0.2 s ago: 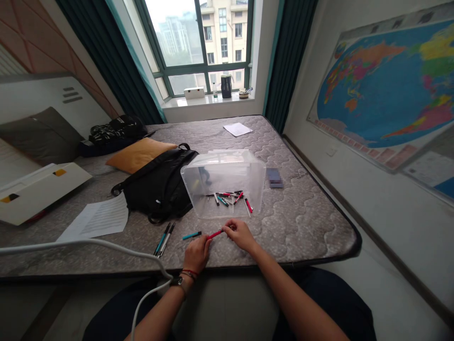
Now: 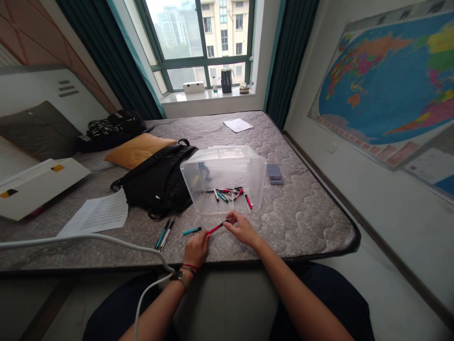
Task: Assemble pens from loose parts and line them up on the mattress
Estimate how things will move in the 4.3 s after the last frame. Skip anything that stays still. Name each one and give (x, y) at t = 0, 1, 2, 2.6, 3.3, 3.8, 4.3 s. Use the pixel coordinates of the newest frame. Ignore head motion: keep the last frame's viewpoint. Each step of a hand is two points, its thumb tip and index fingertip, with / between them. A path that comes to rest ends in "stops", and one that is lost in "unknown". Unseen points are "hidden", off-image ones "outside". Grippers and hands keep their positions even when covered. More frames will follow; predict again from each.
black pen grip section: (228, 222) (230, 220) (221, 218) (229, 209) (236, 228) stops
right hand: (225, 224)/(226, 221) (225, 222)/(226, 219) (223, 219)/(218, 212) (231, 210)/(227, 205) (232, 201)/(233, 202) (229, 194)/(229, 194) (228, 195)/(228, 195)

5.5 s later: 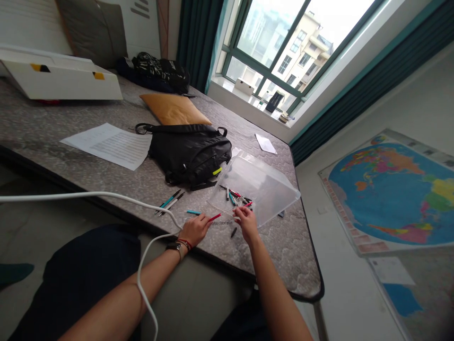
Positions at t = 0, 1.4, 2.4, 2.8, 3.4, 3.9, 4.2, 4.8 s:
black pen grip section: (233, 232) (233, 232) (236, 220) (239, 209) (229, 212) (225, 213) hidden hidden
thin white ink refill: (237, 207) (231, 211) (240, 212) (237, 205) (226, 215) hidden hidden hidden
right hand: (235, 209)/(234, 208) (236, 210)/(236, 208) (239, 217)/(238, 213) (245, 207)/(245, 201) (231, 211)/(232, 206) (226, 213)/(227, 212) (225, 211)/(225, 213) (220, 204)/(221, 206)

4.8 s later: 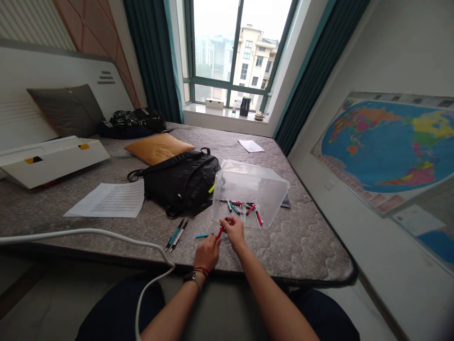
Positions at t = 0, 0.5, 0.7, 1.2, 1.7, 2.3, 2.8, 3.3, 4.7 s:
right hand: (222, 219)/(225, 221) (228, 220)/(228, 221) (230, 222)/(227, 220) (230, 223)/(229, 219) (231, 221)/(230, 218) (233, 222)/(235, 226) (235, 226)/(233, 225) (236, 236)/(238, 224) (258, 244)/(257, 240)

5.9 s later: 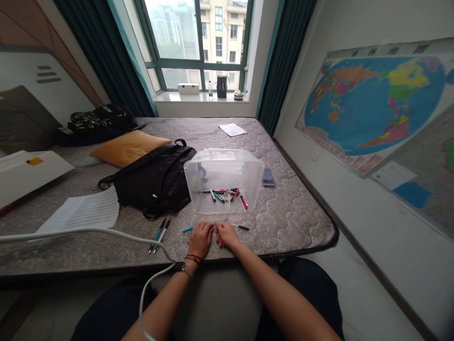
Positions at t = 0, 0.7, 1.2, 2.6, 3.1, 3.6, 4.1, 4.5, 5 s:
right hand: (215, 221)/(215, 232) (217, 223)/(218, 232) (226, 191)/(229, 194) (210, 217)/(213, 219) (209, 222)/(211, 224) (209, 224)/(213, 224) (211, 225)/(214, 223) (205, 238)/(205, 235) (178, 273)/(171, 275)

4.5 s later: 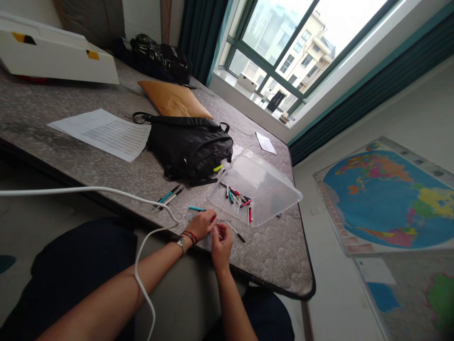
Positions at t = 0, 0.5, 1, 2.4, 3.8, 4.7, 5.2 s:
thin white ink refill: (231, 226) (231, 226) (231, 226) (231, 226) (233, 233) (238, 237) (237, 236)
left hand: (216, 219)/(216, 220) (216, 220)/(216, 220) (216, 220)/(216, 221) (214, 220)/(216, 218) (218, 227)/(222, 223) stops
right hand: (215, 229)/(215, 226) (183, 247)/(176, 245) (224, 220)/(222, 218) (218, 221)/(214, 215) (236, 239)/(234, 238) (237, 239)/(236, 236) (232, 237)/(231, 235)

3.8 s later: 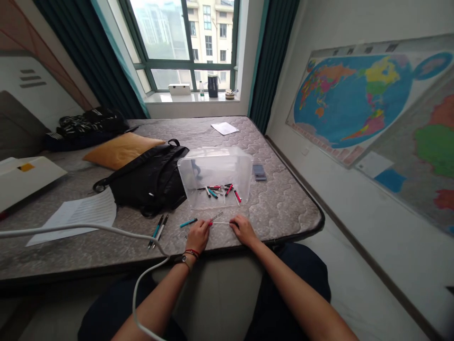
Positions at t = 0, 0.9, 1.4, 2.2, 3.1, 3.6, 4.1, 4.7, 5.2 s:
right hand: (231, 225)/(229, 225) (230, 224)/(228, 223) (224, 225)/(222, 225) (225, 222)/(223, 222) (221, 227)/(222, 225) stops

